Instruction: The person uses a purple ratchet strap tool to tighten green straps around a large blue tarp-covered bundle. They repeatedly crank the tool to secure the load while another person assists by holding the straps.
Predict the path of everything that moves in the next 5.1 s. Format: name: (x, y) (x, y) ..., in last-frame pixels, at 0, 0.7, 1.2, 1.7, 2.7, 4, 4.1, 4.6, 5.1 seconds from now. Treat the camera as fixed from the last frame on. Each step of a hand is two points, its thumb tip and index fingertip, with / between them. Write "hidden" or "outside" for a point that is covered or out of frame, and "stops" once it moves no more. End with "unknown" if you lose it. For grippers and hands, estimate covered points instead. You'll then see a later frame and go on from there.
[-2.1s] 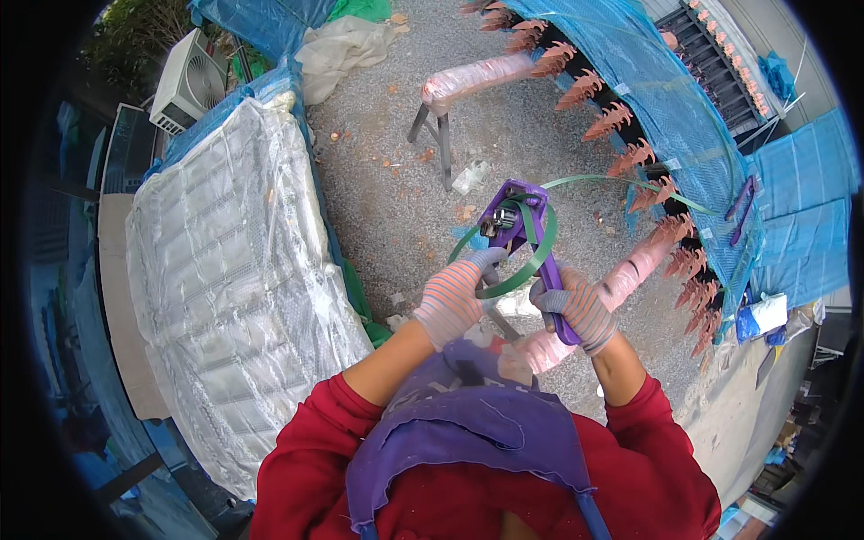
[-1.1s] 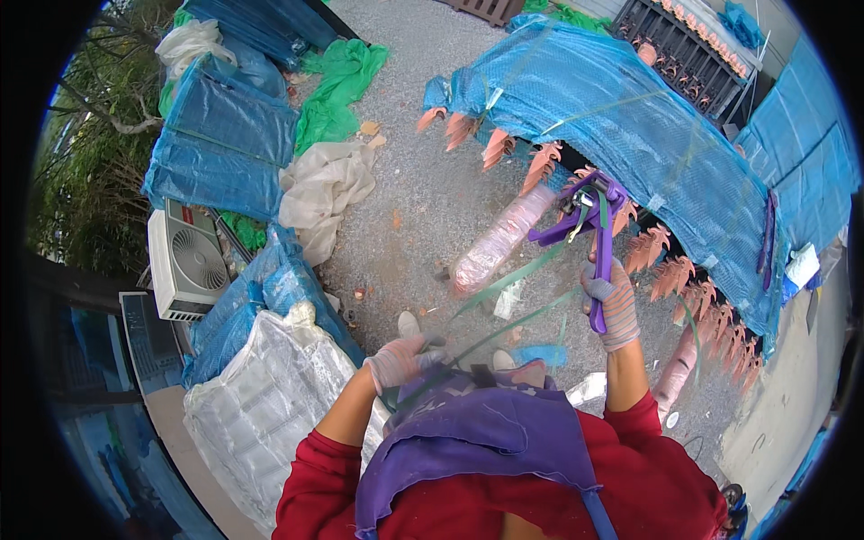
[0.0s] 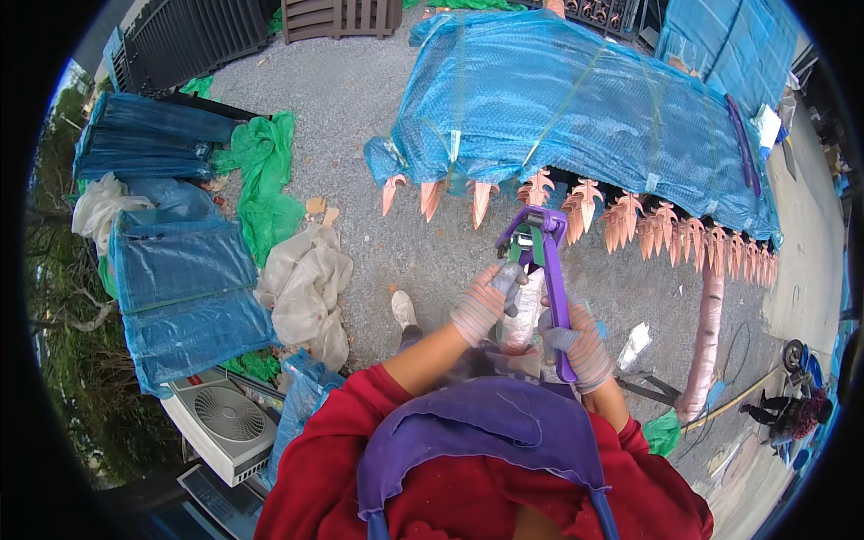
purple ratchet strap tensioner: (537, 232) (547, 171) (569, 129) (568, 139) (584, 132) stops
green plastic strap: (537, 247) (390, 233) (382, 191) (376, 154) (391, 173) (417, 127) (410, 117) (414, 134) (401, 123)
left hand: (514, 271)/(524, 278) (377, 177)/(390, 180) (352, 170)/(371, 179) (396, 161)/(401, 168) (411, 150)/(415, 158) (394, 153)/(405, 158) (390, 145)/(402, 150) (375, 129)/(378, 98) (325, 90)/(333, 91)
right hand: (548, 333)/(551, 301) (537, 222)/(548, 216) (583, 143)/(587, 143) (595, 130)/(595, 134) (391, 137)/(398, 130) (450, 118)/(437, 124) (454, 120)/(449, 123) (409, 168)/(404, 175) (444, 187)/(449, 191)

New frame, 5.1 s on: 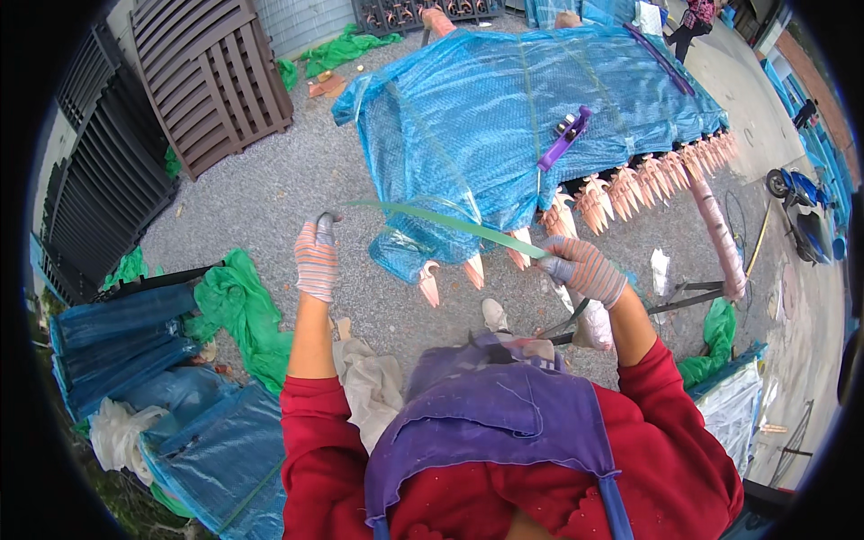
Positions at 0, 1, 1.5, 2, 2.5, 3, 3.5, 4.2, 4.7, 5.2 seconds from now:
green plastic strap: (452, 223) (452, 20) (401, 235) (447, 227) (424, 145) (196, 148) (320, 162) (322, 170) (474, 135) (519, 105)
left hand: (327, 223)/(334, 220) (442, 248)/(431, 228) (184, 213)/(193, 212) (220, 309)/(236, 324) (300, 387)/(313, 398) (355, 448)/(358, 444) (363, 390)/(368, 384) (391, 362)/(392, 362) (469, 372)/(467, 373) (517, 316)/(517, 323)
right hand: (542, 264)/(538, 264) (466, 267)/(464, 257) (541, 278)/(540, 264) (650, 289)/(651, 286) (567, 55)/(567, 69) (444, 1)/(445, 1) (409, 27)/(404, 26) (373, 42)/(376, 48) (417, 45)/(420, 48) (450, 19)/(453, 24)

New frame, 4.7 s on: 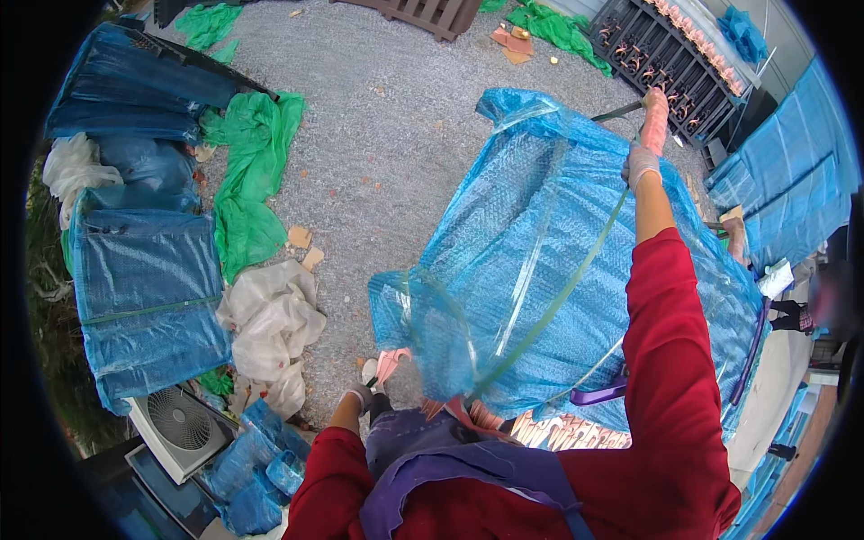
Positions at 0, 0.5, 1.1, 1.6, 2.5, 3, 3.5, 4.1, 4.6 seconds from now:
green plastic strap: (574, 283) (632, 335) (544, 458) (703, 390) (615, 411) (614, 391) (617, 346) (552, 247) (565, 244)
left hand: (364, 408)/(362, 405) (431, 437)/(427, 436) (417, 430)/(420, 427) (450, 437)/(450, 440) (457, 435)/(457, 441) (484, 406)/(490, 409) (507, 362)/(506, 366) (500, 328)/(507, 341) (519, 311)/(525, 324)
right hand: (635, 143)/(633, 151) (691, 176)/(686, 184) (736, 338)/(735, 315) (699, 450)/(694, 425) (591, 478)/(588, 463) (580, 481)/(577, 463) (563, 469)/(553, 459) (444, 409)/(439, 399) (484, 373)/(482, 369)

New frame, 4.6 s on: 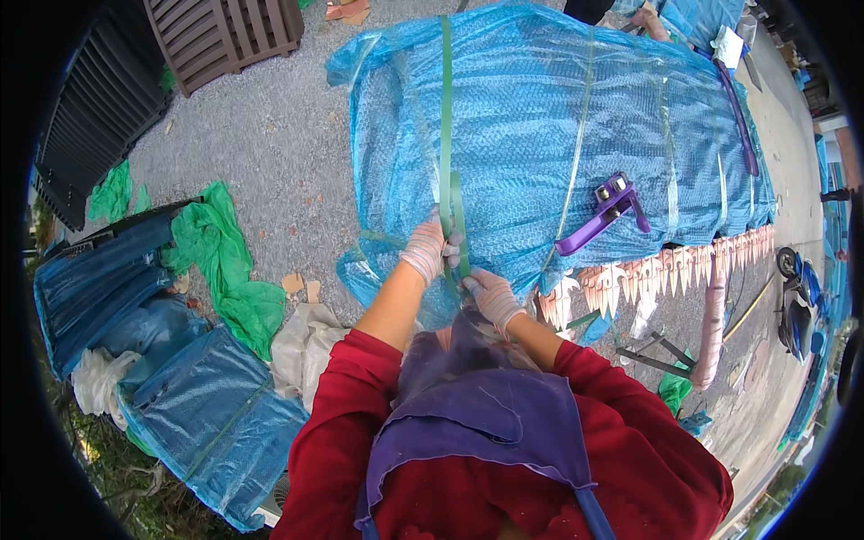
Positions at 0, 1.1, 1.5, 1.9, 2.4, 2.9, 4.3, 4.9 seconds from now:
purple ratchet strap tensioner: (607, 212) (607, 212) (607, 212) (607, 212) (606, 212) (610, 214) (489, 209) (486, 205)
green plastic strap: (445, 128) (440, 129) (441, 129) (439, 133) (428, 115) (430, 109) (431, 122) (436, 119)
left hand: (445, 210)/(461, 217) (466, 210)/(466, 212) (469, 207)/(468, 208) (468, 207)/(465, 210) (459, 205)/(454, 207) (455, 204)/(450, 205) (460, 196)/(453, 196) (458, 190)/(451, 189)
right hand: (467, 282)/(465, 280) (466, 183)/(464, 183) (460, 176)/(459, 179) (502, 157)/(504, 146) (593, 216)/(583, 229) (588, 219)/(589, 224) (480, 246)/(487, 242) (480, 247)/(488, 241)

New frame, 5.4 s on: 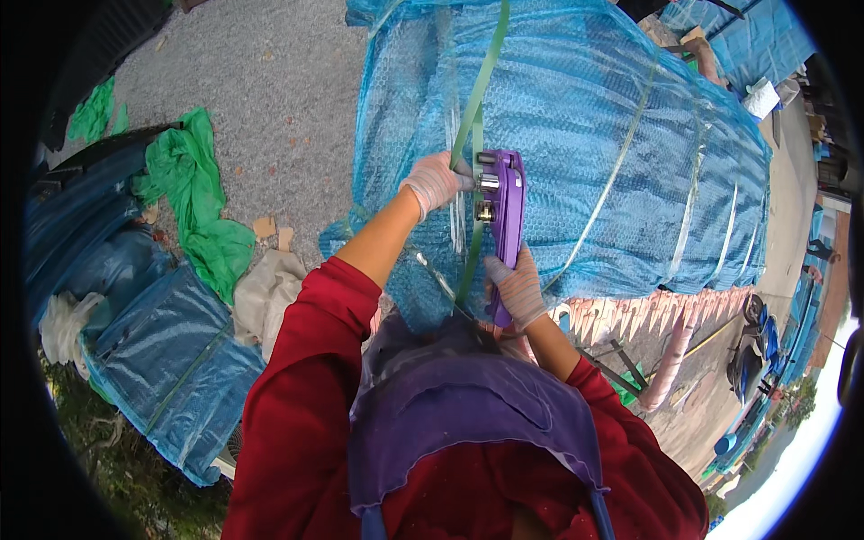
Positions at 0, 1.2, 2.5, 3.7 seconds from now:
purple ratchet strap tensioner: (505, 216) (504, 196) (488, 190) (488, 185)
green plastic strap: (475, 101) (479, 58) (461, 64) (469, 95)
left hand: (476, 183)/(464, 177) (483, 102)/(472, 114) (473, 88)/(475, 102) (463, 177)/(469, 175)
right hand: (488, 260)/(497, 252) (488, 236)/(496, 232) (469, 227)/(479, 219) (511, 231)/(488, 213)

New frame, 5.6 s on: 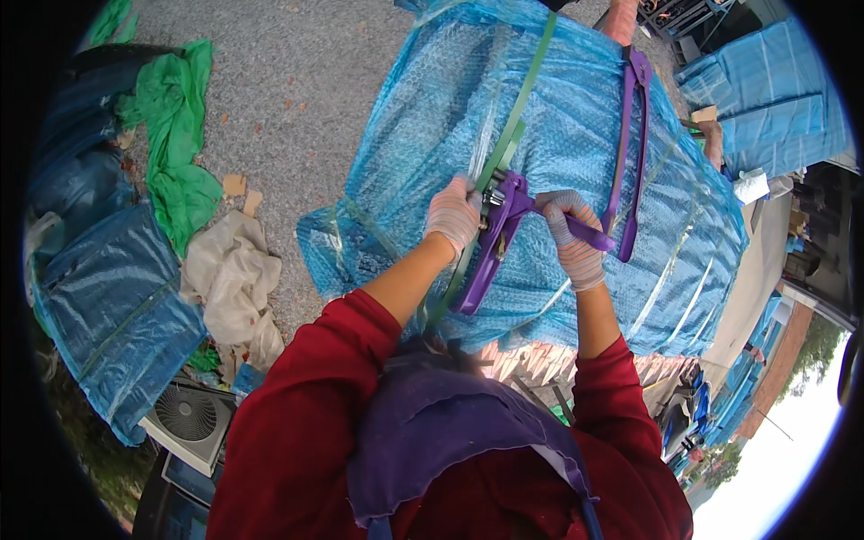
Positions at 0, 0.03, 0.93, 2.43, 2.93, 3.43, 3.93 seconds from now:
right hand: (546, 212)/(548, 211) (544, 212)/(547, 211) (539, 202)/(538, 202) (550, 170)/(547, 177) (544, 174)/(540, 182) (519, 193)/(522, 198) (530, 223)/(521, 191)

